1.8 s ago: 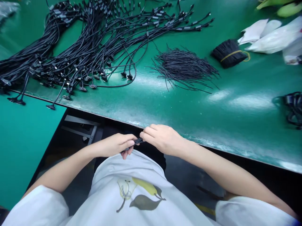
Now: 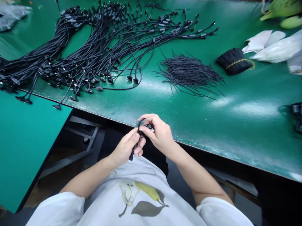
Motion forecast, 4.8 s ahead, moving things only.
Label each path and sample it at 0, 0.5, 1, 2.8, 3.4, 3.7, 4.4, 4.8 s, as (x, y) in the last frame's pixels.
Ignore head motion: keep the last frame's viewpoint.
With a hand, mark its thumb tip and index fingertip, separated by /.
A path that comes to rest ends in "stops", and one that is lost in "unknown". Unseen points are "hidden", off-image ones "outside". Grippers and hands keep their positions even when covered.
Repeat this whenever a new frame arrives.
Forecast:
black cable with connectors: (139, 133) (127, 118) (125, 118) hidden hidden hidden hidden hidden
black cable with connectors: hidden hidden hidden hidden hidden hidden (96, 55) (91, 66)
left hand: (140, 132)/(146, 133) (127, 115)/(134, 119) (123, 115)/(131, 118) (114, 94)/(117, 88) (103, 96)/(107, 94) (102, 96)/(106, 95) (84, 78)/(85, 73) (69, 111)/(76, 120)
right hand: (140, 127)/(143, 126) (140, 125)/(144, 110) (131, 138)/(131, 138) (187, 63)/(182, 65) (104, 51)/(104, 54) (94, 56)/(91, 54) (100, 50)/(99, 56) (101, 51)/(103, 56)

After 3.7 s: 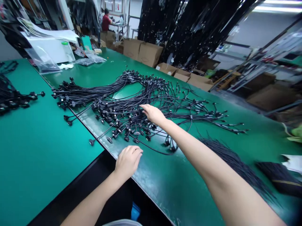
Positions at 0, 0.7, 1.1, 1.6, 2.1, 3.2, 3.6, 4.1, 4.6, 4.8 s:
black cable with connectors: hidden (154, 119) (160, 140) (176, 224) outside outside outside outside outside outside
left hand: (140, 154)/(143, 152) (135, 133)/(136, 126) (117, 175)/(116, 186) (141, 188)/(147, 190) outside outside outside outside outside outside
right hand: (144, 110)/(141, 107) (157, 114)/(151, 115) (175, 133)/(170, 134) outside/(190, 224) outside outside outside outside outside outside

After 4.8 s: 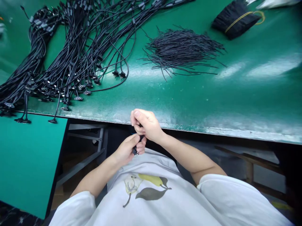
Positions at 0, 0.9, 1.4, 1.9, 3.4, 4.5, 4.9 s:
black cable with connectors: (140, 138) (147, 127) (135, 107) (137, 106) (134, 113) (137, 115) (137, 119)
black twist tie: hidden hidden hidden (211, 50) (134, 119) (137, 120) (137, 121)
left hand: (140, 135)/(143, 143) (146, 126)/(147, 131) (138, 107)/(137, 115) (140, 108)/(139, 115) (139, 128)/(138, 111) (133, 127)/(138, 115) (135, 119)/(142, 119)
right hand: (136, 109)/(134, 122) (152, 123)/(155, 126) (231, 50)/(219, 56) (217, 51)/(212, 54) (137, 123)/(141, 128) (139, 117)/(140, 125) (139, 125)/(148, 136)

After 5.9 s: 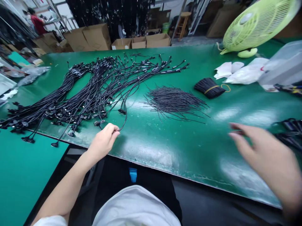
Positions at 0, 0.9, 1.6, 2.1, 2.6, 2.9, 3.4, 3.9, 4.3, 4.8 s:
black cable with connectors: (126, 116) (108, 104) (105, 129) (128, 153) (130, 151) (133, 162) (137, 170) (136, 180) (136, 168) (134, 148)
left hand: (115, 130)/(116, 132) (75, 136)/(84, 138) (62, 149)/(74, 136) (124, 168)/(130, 171) (118, 156)/(126, 166) (131, 169)/(137, 173) (129, 171)/(135, 183) (133, 182)/(130, 189) (137, 170)/(133, 179) (129, 148)/(130, 156)

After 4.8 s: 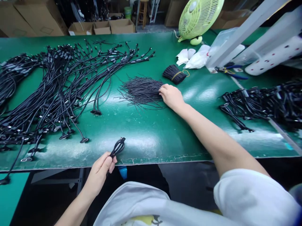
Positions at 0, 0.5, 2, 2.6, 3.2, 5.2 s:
black cable with connectors: (116, 151) (117, 151) (104, 159) (105, 184) (115, 161) hidden
black twist tie: hidden (167, 97) (104, 164) (110, 167) (115, 169) hidden
left hand: (110, 155)/(114, 161) (115, 157)/(120, 161) (100, 168)/(107, 155) (93, 184)/(112, 189) (112, 173)/(116, 158) (88, 126)/(93, 118)
right hand: (160, 91)/(158, 92) (171, 99)/(171, 100) (105, 164)/(109, 166) (111, 176)/(117, 178) (112, 171)/(121, 177) (207, 104)/(202, 98)

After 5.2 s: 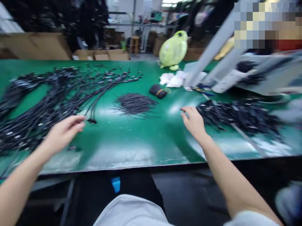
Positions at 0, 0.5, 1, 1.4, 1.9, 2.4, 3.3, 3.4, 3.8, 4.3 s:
black cable with connectors: hidden (54, 160) (108, 99) (104, 107) (117, 167) (93, 166) (104, 169) (106, 169) (110, 179) (112, 188)
left hand: (84, 130)/(88, 124) (19, 172)/(29, 163) (58, 148)/(63, 147) (76, 135)/(82, 138) (99, 187)/(109, 187) (73, 185)/(83, 168) (96, 173)/(102, 176) (104, 175)/(108, 173) (113, 183)/(117, 168) (107, 196)/(120, 209)
right hand: (180, 113)/(177, 109) (86, 152)/(82, 155) (136, 77)/(133, 67) (165, 137)/(165, 134) (126, 157)/(129, 151) (122, 182)/(124, 181) (108, 156)/(110, 160) (109, 154)/(108, 160) (108, 169)/(105, 173) (123, 154)/(100, 171)

